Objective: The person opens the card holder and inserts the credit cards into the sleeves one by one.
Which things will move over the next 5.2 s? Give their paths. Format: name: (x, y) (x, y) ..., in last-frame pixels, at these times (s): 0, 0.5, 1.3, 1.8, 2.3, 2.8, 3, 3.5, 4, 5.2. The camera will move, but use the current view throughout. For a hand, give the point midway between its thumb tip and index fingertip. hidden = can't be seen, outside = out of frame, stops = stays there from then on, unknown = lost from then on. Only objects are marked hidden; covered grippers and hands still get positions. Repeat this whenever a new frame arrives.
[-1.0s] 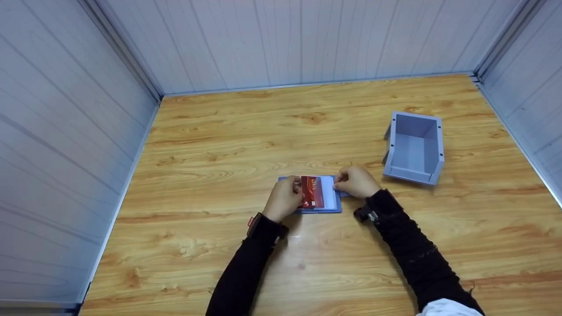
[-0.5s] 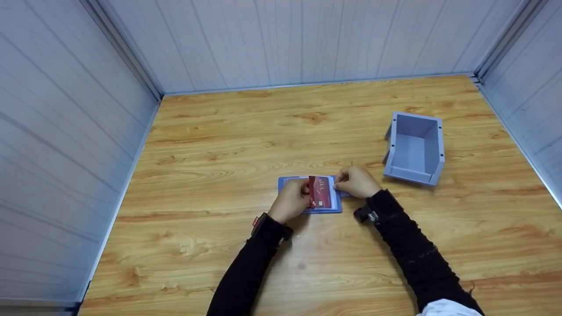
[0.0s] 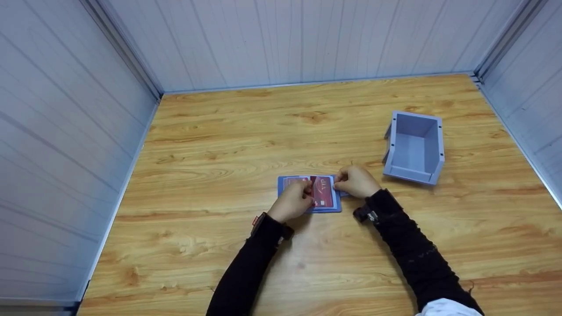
blue card holder: (311, 194) (310, 194) (310, 194) (311, 192) (317, 191) stops
left hand: (310, 194) (296, 182) (280, 184) (286, 179) (303, 178) (317, 186) (320, 190) (320, 195) stops

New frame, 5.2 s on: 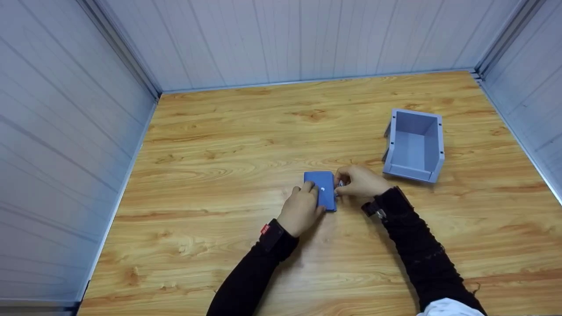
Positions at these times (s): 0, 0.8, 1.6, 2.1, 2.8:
right hand: (334, 188) (330, 185) (321, 187) stops

